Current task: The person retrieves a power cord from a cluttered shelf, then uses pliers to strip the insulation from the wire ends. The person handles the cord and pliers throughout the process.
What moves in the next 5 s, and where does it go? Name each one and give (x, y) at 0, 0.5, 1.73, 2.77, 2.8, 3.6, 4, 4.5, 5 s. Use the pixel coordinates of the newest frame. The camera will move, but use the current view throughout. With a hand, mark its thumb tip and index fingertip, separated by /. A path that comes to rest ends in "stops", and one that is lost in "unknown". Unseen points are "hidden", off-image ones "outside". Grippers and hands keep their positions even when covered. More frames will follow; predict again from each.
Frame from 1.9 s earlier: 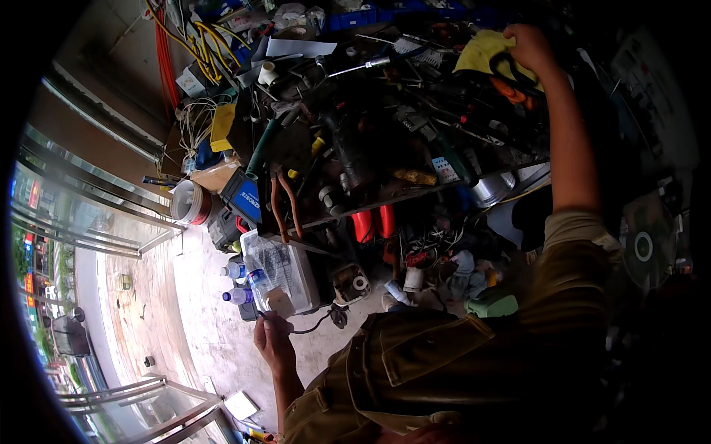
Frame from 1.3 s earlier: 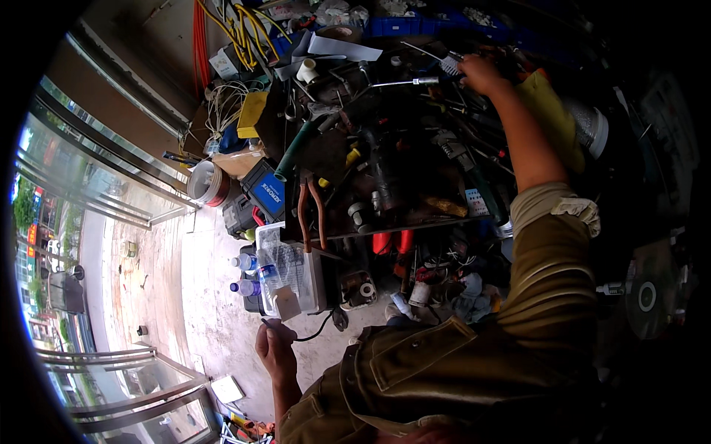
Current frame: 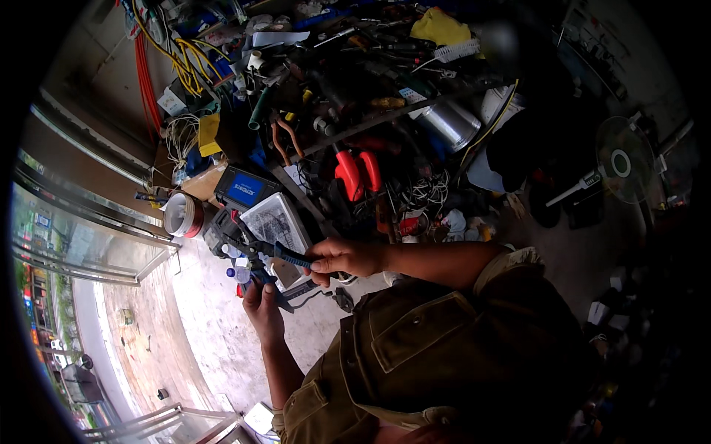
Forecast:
black power cord piece: (295, 306) (300, 318) (300, 334) (292, 312) (296, 316) (271, 339) (267, 343) (270, 343) (272, 342)
blue-handled wire stripper pliers: (258, 253) (297, 253) (261, 290) (256, 278) (255, 278) (256, 323) (252, 332) (256, 332) (259, 331)
left hand: (268, 282)/(268, 278) (288, 285)/(288, 283) (268, 317)/(277, 318) (271, 303)/(275, 295) (270, 303)/(274, 294) (252, 336)/(247, 331) (256, 342)/(244, 338) (261, 342)/(250, 341) (263, 344)/(253, 341)
right hand: (311, 270)/(308, 276) (306, 297)/(284, 281) (441, 50)/(437, 41) (267, 302)/(258, 304) (266, 305)/(256, 306) (280, 335)/(249, 307) (280, 335)/(243, 311) (284, 326)/(243, 310) (287, 323)/(257, 314)

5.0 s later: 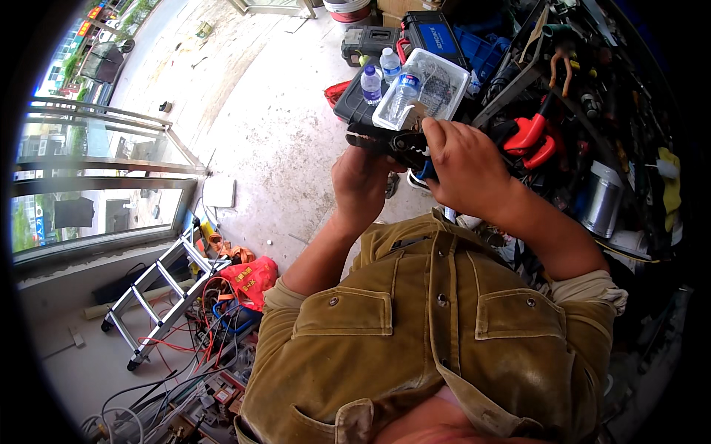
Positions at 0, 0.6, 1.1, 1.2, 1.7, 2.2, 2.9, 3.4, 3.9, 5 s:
black power cord piece: (400, 166) (394, 169) (393, 182) (393, 182) (389, 182) (383, 178) (381, 180) (379, 176) (321, 196) (271, 248)
blue-handled wire stripper pliers: (401, 143) (397, 142) (395, 157) (393, 157) (449, 113) (387, 155) (381, 156) (379, 154) (324, 177) (265, 229)
left hand: (385, 156)/(387, 143) (383, 157)/(383, 144) (385, 171)/(381, 152) (385, 171)/(382, 151) (377, 170)/(384, 159) (369, 166)/(369, 150) (367, 170)/(368, 158) (368, 166)/(371, 157) (297, 188)/(304, 179) (260, 242)/(256, 236)
right hand: (433, 169)/(430, 130) (413, 179)/(426, 119) (421, 185)/(424, 128) (424, 188)/(424, 130) (429, 170)/(445, 128) (406, 187)/(418, 125) (416, 172)/(410, 123) (408, 181)/(415, 142) (353, 204)/(346, 152) (299, 235)/(269, 196)

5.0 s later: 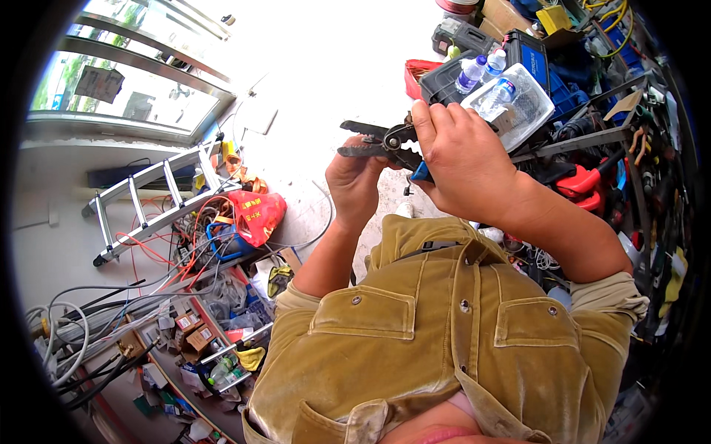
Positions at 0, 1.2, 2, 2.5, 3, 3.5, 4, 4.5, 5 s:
black power cord piece: (394, 165) (403, 159) (378, 144) (411, 157) (403, 160) (418, 166) (407, 159) (396, 153) (386, 146)
blue-handled wire stripper pliers: (393, 142) (410, 130) (424, 131) (418, 131) (419, 136) (416, 124) (416, 123) (421, 130) (430, 130)
left hand: (381, 153)/(383, 145) (386, 148)/(389, 139) (367, 134)/(375, 126) (378, 124)/(378, 119) (379, 129)/(378, 122) (398, 130)/(396, 116) (402, 133)/(401, 117) (400, 133)/(404, 123) (373, 138)/(382, 125)
right hand: (428, 166)/(424, 109) (436, 164)/(440, 119) (446, 161)/(449, 116) (439, 162)/(444, 120) (439, 165)/(444, 119) (429, 161)/(445, 99) (437, 148)/(450, 98) (430, 161)/(442, 131) (449, 159)/(453, 106)

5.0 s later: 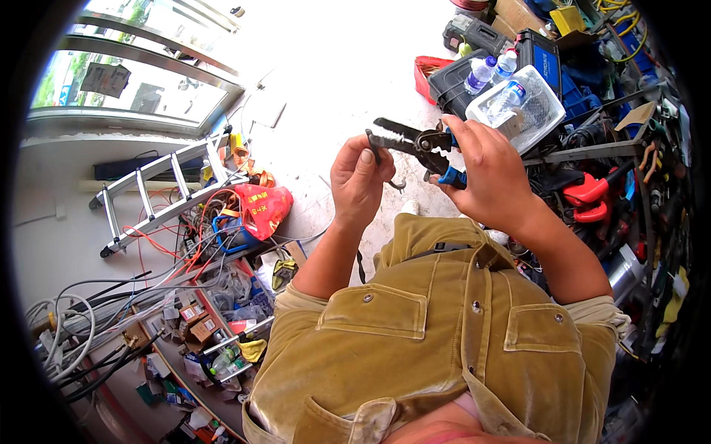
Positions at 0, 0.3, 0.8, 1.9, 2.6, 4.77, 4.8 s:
black power cord piece: (379, 162) (390, 179) (380, 192) (391, 186) (391, 135) (409, 217) (407, 216)
blue-handled wire stripper pliers: (425, 145) (426, 150) (432, 150) (443, 152) (444, 157) (480, 241) (479, 239)
left hand: (365, 154)/(376, 140) (369, 155)/(378, 139) (375, 154)/(380, 141) (383, 144)/(392, 134) (389, 138)/(392, 131) (365, 201)/(368, 219) (361, 200)/(365, 218)
right hand: (445, 176)/(450, 122) (458, 173)/(456, 123) (465, 180)/(460, 125) (450, 194)/(457, 150) (451, 201)/(455, 158) (490, 290)/(479, 255) (491, 290)/(480, 255)

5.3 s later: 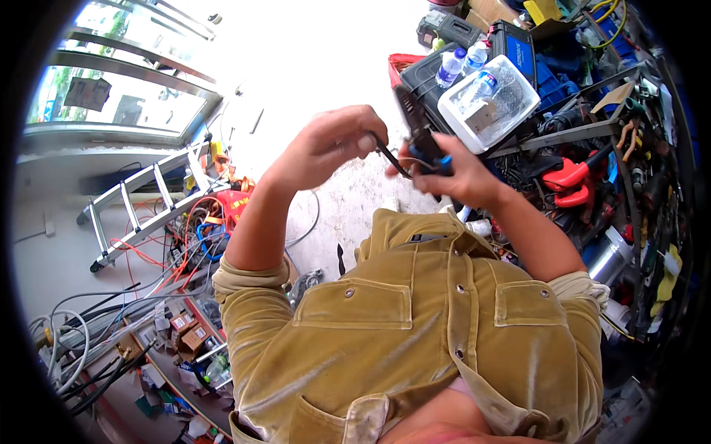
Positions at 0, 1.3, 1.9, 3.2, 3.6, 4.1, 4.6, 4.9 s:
black power cord piece: (391, 159) (412, 120) (412, 124) (411, 164) (413, 161) (417, 155) (429, 131) (436, 128)
blue-handled wire stripper pliers: (420, 135) (459, 106) (455, 110) (472, 82) (469, 82) (458, 83) (483, 75) (494, 80)
left hand: (374, 141)/(378, 144) (409, 110)/(394, 85) (410, 108)/(399, 91) (414, 132)/(420, 125) (419, 134)/(418, 126) (427, 145)/(443, 119) (413, 145)/(411, 142) (409, 127)/(410, 125)
right hand: (420, 181)/(409, 155) (426, 135)/(433, 121) (420, 138)/(427, 125) (444, 130)/(433, 93) (442, 126)/(436, 97) (447, 127)/(433, 108) (462, 107)/(452, 88) (467, 107)/(462, 91)

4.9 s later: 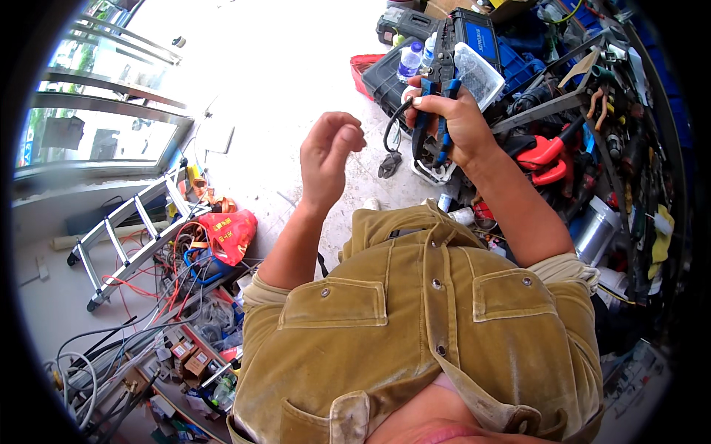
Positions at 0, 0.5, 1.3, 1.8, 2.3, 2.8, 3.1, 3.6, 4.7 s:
black power cord piece: (389, 125) (409, 122) (446, 216) (468, 296) (463, 366) (440, 375) (465, 374) (471, 370) (471, 380)
blue-handled wire stripper pliers: (442, 68) (473, 76) (524, 196) (536, 314) (506, 380) (497, 388) (502, 379) (503, 381) (468, 384)
left hand: (359, 130)/(361, 127) (394, 136)/(400, 149) (435, 200)/(428, 201) (481, 281)/(476, 284) (446, 342)/(447, 338) (469, 385)/(464, 377) (464, 379)/(457, 371) (463, 372)/(462, 361) (463, 384)/(458, 378)
right hand: (418, 100)/(412, 84) (437, 105)/(439, 86) (482, 200)/(495, 188) (506, 308)/(520, 298) (486, 373)/(500, 369) (477, 382)/(495, 378) (479, 373)/(495, 366) (482, 378)/(496, 370) (444, 397)/(447, 384)

